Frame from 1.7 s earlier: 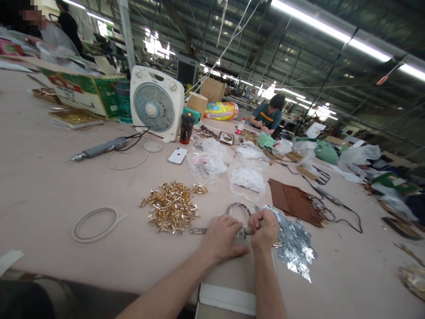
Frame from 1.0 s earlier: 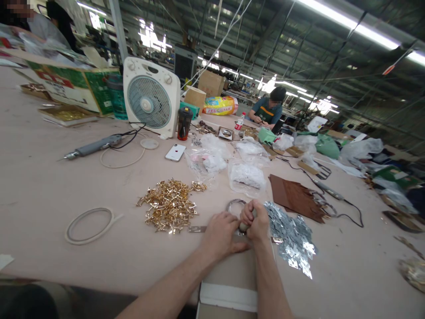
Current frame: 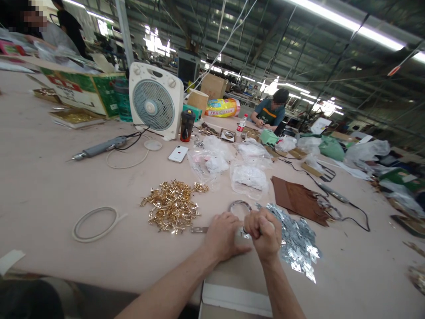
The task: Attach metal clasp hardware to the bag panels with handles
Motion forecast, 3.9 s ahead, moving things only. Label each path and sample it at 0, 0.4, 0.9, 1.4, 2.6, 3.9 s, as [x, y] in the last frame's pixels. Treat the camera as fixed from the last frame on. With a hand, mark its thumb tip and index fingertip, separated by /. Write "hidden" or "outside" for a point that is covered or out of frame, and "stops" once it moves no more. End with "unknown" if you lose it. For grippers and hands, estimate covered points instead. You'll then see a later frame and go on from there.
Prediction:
grey cylindrical pressing tool: [250, 230] [254, 231] [242, 215] [230, 217] [227, 231] [222, 232]
left hand: [249, 248]/[243, 233] [248, 251]/[244, 225] [222, 233]/[226, 219] [225, 237]/[228, 225] [229, 246]/[227, 236] [230, 249]/[226, 232]
right hand: [253, 216]/[253, 230] [272, 216]/[267, 228] [258, 198]/[252, 208] [239, 194]/[235, 205] [243, 217]/[237, 230] [233, 214]/[231, 229]

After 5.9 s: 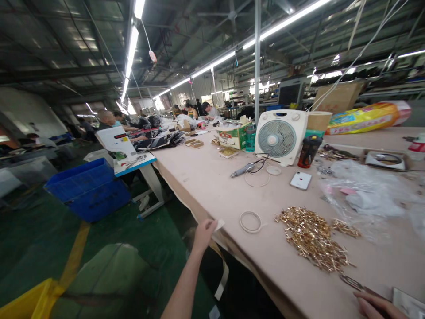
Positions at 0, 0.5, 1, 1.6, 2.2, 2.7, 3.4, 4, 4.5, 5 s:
long cream tape strip with yellow backing: [221, 257] [230, 264] [335, 297] [251, 273] [331, 290] [332, 288] [300, 293] [296, 299] stops
small cream tape piece: hidden hidden hidden hidden hidden hidden outside [411, 303] [414, 305] [414, 309]
left hand: [219, 220]/[217, 227] [238, 220]/[239, 225] [339, 294]/[337, 303] [335, 294]/[341, 304] [333, 284]/[340, 294] [336, 285]/[343, 294] [328, 267]/[329, 273] [324, 264]/[326, 268] [324, 264]/[324, 267] [324, 264]/[325, 262]

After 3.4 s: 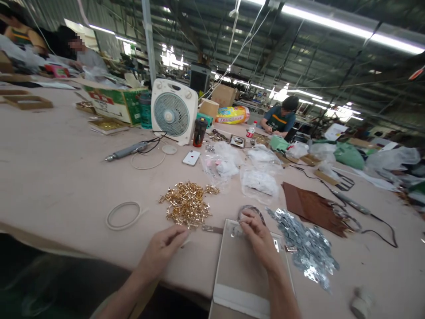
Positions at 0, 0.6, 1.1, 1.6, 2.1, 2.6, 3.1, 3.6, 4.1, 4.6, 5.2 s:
long cream tape strip with yellow backing: [156, 279] [150, 289] [149, 291] [149, 292] [90, 313] [89, 315] [92, 316] [85, 318] [145, 287] [161, 274] [161, 272]
small cream tape piece: hidden hidden hidden hidden hidden hidden hidden hidden [216, 234] [255, 242] [249, 235]
left hand: [187, 235]/[190, 237] [185, 233]/[189, 234] [185, 233]/[188, 233] [186, 232]/[190, 229] [182, 246]/[190, 219] [181, 254]/[191, 219] [182, 251]/[190, 241] [183, 249]/[185, 256] [175, 230]/[176, 238] [180, 231]/[181, 235] [180, 230]/[181, 233]
right hand: [244, 223]/[242, 226] [234, 226]/[233, 229] [236, 227]/[234, 230] [233, 224]/[233, 222] [233, 223]/[234, 217] [186, 247]/[179, 239] [189, 248]/[185, 249] [189, 249]/[185, 252] [218, 235]/[217, 236] [260, 237]/[258, 243] [257, 236]/[256, 239]

